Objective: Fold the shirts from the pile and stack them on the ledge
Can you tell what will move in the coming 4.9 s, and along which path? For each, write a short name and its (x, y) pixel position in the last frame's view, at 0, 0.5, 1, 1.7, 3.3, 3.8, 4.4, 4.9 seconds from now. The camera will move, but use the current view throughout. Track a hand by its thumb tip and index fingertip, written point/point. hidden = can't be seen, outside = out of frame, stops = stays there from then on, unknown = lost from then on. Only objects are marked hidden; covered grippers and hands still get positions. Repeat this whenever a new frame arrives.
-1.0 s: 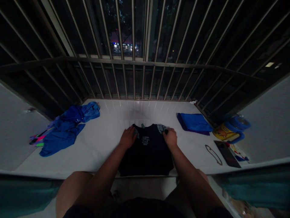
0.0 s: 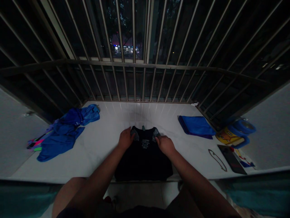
left hand: (133, 133)/(131, 127) (134, 125)/(131, 124) (119, 152)/(126, 148) (134, 142)/(134, 134) (115, 183)/(123, 175) (113, 185)/(122, 179) (112, 186)/(121, 182) (115, 183)/(121, 182)
right hand: (156, 138)/(157, 138) (155, 126)/(156, 125) (168, 154)/(161, 151) (158, 142)/(160, 135) unknown

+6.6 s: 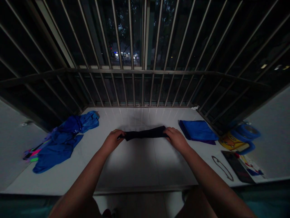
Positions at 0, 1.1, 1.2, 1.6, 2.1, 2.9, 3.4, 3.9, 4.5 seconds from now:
dark navy shirt: (145, 133) (145, 153) (146, 153) (147, 152) (146, 152) (153, 161) (148, 150) (141, 158) (143, 160)
left hand: (124, 138)/(124, 137) (127, 149)/(127, 143) (126, 151)/(126, 146) (123, 149)/(127, 141) (121, 139)/(123, 133) (140, 193)/(145, 183) (137, 166)/(140, 158) (126, 188)/(136, 180) (130, 155)/(132, 156)
right hand: (166, 137)/(162, 134) (168, 153)/(166, 151) (169, 154)/(168, 152) (168, 156)/(168, 153) (169, 156)/(168, 153) (169, 151)/(167, 143) (151, 156)/(147, 149) (156, 191)/(148, 174) (152, 153)/(151, 151)

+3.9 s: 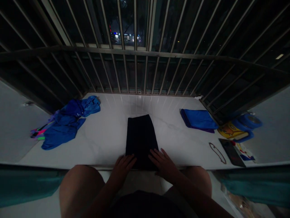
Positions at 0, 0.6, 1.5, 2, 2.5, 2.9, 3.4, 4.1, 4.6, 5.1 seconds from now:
dark navy shirt: (141, 142) (143, 144) (147, 142) (183, 113) (198, 118) (201, 120) stops
blue T-shirt with white print: (62, 131) (62, 131) (62, 131) (62, 131) (62, 131) (62, 131) (62, 128) (137, 146) (139, 150) (147, 147)
left hand: (128, 166)/(136, 160) (132, 138)/(133, 140) (129, 127)/(129, 128) (129, 127)/(130, 129) (129, 127)/(130, 129) (129, 127)/(130, 129) (77, 130)/(73, 129) (133, 165)/(133, 158) (120, 151)/(120, 153) (131, 133)/(132, 136)
right hand: (154, 170)/(148, 156) (153, 138)/(152, 136) (150, 134)/(150, 133) (191, 107)/(189, 108) (204, 118)/(209, 116) (169, 146)/(169, 143) (169, 146)/(168, 142) (151, 154)/(148, 144) (159, 154)/(157, 153) (183, 127)/(180, 127)

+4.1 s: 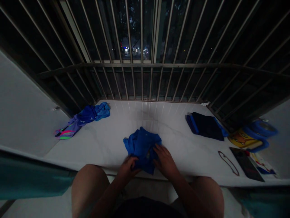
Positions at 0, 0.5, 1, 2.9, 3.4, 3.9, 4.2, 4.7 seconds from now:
blue T-shirt with white print: (143, 149) (144, 152) (150, 145) hidden (143, 192) (146, 176) (148, 154) (148, 149)
left hand: (139, 168)/(138, 160) (127, 151)/(127, 154) (137, 133)/(137, 136) unknown
right hand: (156, 158)/(153, 148) (164, 159)/(162, 158) (185, 130)/(183, 130) unknown

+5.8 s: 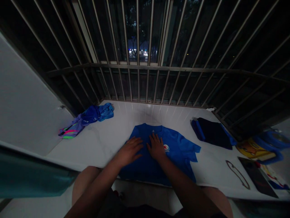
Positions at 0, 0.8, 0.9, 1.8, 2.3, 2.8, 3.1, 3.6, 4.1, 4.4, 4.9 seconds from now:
blue T-shirt with white print: (156, 156) (155, 157) (155, 156) (152, 156) (155, 157) (151, 156) (152, 156) (148, 155) (148, 156) (150, 158) (149, 155)
left hand: (138, 151)/(140, 145) (118, 153)/(122, 152) (118, 154)/(122, 153) (116, 156)/(122, 154) (119, 151)/(120, 155) (135, 136)/(133, 131) (133, 136)/(131, 129) (132, 136)/(131, 129) (154, 133)/(153, 134) (171, 134)/(168, 134) (173, 133)/(173, 130)
right hand: (147, 143)/(150, 135) (137, 154)/(135, 153) (140, 157)/(138, 158) (131, 128)/(130, 127) (135, 152)/(133, 148) (166, 147)/(169, 146) (188, 148)/(194, 149) (167, 160)/(163, 149) (188, 168)/(187, 162) (185, 164)/(183, 160) (187, 170)/(181, 161)

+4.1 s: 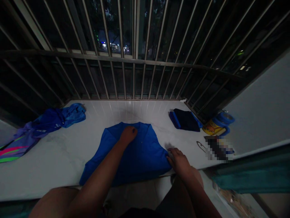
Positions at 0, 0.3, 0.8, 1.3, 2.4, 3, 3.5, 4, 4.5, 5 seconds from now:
blue T-shirt with white print: (131, 155) (133, 156) (132, 154) (132, 153) (130, 147) (129, 156) (130, 155) (131, 152) (132, 152) (132, 154)
left hand: (136, 129)/(135, 131) (152, 128)/(150, 128) (154, 126)/(154, 123) (110, 127)/(110, 125) unknown
right hand: (169, 157)/(168, 151) (167, 153)/(164, 150) (168, 158)/(163, 151) (155, 129)/(157, 127) (153, 115)/(152, 114) (162, 143)/(158, 141) (154, 131)/(153, 128) (152, 125)/(151, 123) (160, 134)/(156, 132) (161, 153)/(157, 149)

